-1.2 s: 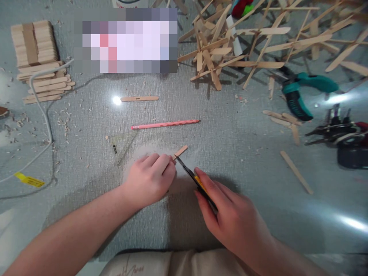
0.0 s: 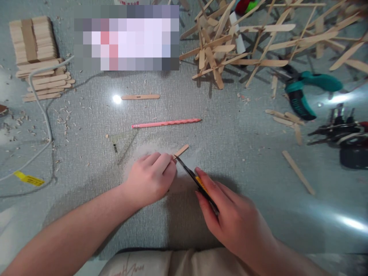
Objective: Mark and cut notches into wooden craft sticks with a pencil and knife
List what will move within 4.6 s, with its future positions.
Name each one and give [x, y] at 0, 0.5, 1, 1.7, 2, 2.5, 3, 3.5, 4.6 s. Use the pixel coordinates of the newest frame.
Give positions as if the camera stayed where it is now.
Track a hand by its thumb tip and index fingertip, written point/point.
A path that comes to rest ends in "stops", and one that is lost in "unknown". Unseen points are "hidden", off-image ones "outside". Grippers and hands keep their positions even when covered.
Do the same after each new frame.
yellow and black utility knife: [202, 186] [202, 186] [198, 180] [198, 181] [199, 185] [198, 183] [197, 180] [207, 181] [209, 187]
right hand: [202, 192]/[195, 170] [202, 191]/[194, 169] [198, 185]/[189, 167] [197, 185]/[190, 167] [200, 189]/[193, 171] [198, 187]/[191, 169] [198, 185]/[191, 168] [202, 186]/[198, 167] [205, 191]/[197, 170]

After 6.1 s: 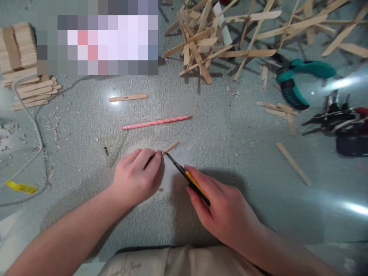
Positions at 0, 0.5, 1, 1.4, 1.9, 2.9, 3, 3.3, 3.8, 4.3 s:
yellow and black utility knife: [194, 183] [191, 185] [206, 183] [199, 185] [197, 184] [192, 180] [192, 181] [191, 180] [188, 178] [188, 177]
left hand: [157, 161]/[161, 156] [159, 162]/[162, 157] [156, 153]/[159, 153] [155, 154]/[156, 153] [156, 155]/[158, 156] [161, 157]/[161, 160] stops
right hand: [194, 188]/[185, 168] [192, 188]/[184, 168] [199, 186]/[193, 166] [196, 191]/[188, 169] [194, 190]/[185, 167] [192, 184]/[183, 165] [192, 183]/[184, 165] [192, 182]/[183, 165] [188, 179]/[180, 164] [188, 181]/[181, 165]

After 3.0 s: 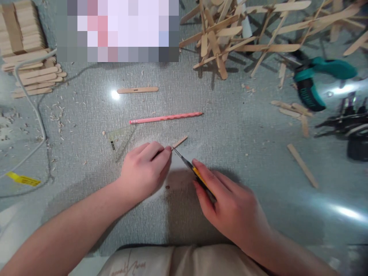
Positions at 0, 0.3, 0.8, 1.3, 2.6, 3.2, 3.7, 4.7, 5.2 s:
yellow and black utility knife: [201, 179] [199, 178] [196, 175] [197, 175] [198, 179] [194, 176] [190, 174] [195, 178] [197, 179]
left hand: [169, 153]/[168, 155] [169, 154]/[168, 156] [169, 155]/[170, 156] [169, 154]/[169, 157] [169, 153]/[168, 161] stops
right hand: [200, 182]/[193, 162] [200, 180]/[192, 162] [197, 177]/[189, 161] [196, 178]/[189, 162] [198, 184]/[189, 165] [193, 182]/[188, 165] [193, 179]/[188, 163] [195, 181]/[188, 165] [198, 183]/[190, 166]

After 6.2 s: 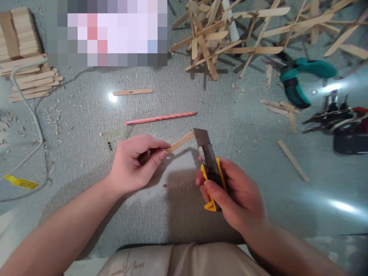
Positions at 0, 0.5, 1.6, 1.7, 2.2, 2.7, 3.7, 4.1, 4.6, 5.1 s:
yellow and black utility knife: [210, 170] [222, 157] [228, 162] [229, 161] [230, 160] [225, 159] [246, 206] [255, 228] [239, 223] [247, 214]
wooden craft stick: [173, 147] [186, 173] [190, 173] [191, 173] [192, 178] [192, 175] [172, 162] [176, 165] [177, 165] [175, 168]
left hand: [167, 154]/[170, 153] [175, 174]/[175, 175] [178, 172]/[175, 171] [181, 172]/[176, 170] [185, 181]/[181, 183] [181, 178]/[179, 181] [170, 164]/[174, 149] [176, 168]/[172, 159] [169, 165]/[175, 161] [173, 164]/[174, 161]
right hand: [204, 182]/[200, 167] [198, 175]/[205, 155] [192, 178]/[206, 162] [193, 175]/[208, 160] [194, 175]/[211, 157] [191, 175]/[207, 154] unknown

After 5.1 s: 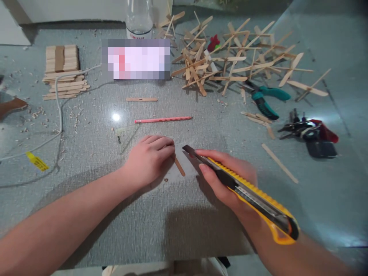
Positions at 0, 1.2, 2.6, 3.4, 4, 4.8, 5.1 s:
yellow and black utility knife: [241, 190] [227, 208] [217, 218] [220, 211] [219, 211] [217, 219] [222, 215]
left hand: [175, 155]/[175, 155] [172, 157]/[170, 159] [172, 157]/[168, 159] stops
right hand: [200, 167]/[196, 157] [192, 184]/[186, 178] [190, 188]/[182, 185] [189, 183]/[183, 179] [188, 185]/[182, 179] [190, 189]/[180, 183] [193, 190]/[185, 185]

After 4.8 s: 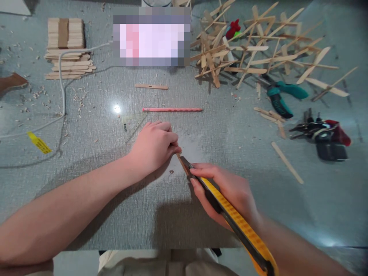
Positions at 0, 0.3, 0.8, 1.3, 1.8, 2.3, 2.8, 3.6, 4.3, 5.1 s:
yellow and black utility knife: [227, 211] [232, 208] [229, 203] [227, 204] [238, 209] [232, 201] [228, 202] [229, 203] [229, 204] [229, 210]
right hand: [197, 181]/[189, 174] [201, 182]/[194, 176] [196, 176]/[191, 170] [197, 176]/[193, 171] [201, 180]/[197, 173] [197, 176]/[194, 169] [197, 177]/[190, 171] [198, 177]/[192, 170] [197, 177]/[191, 170] [197, 179]/[190, 172]

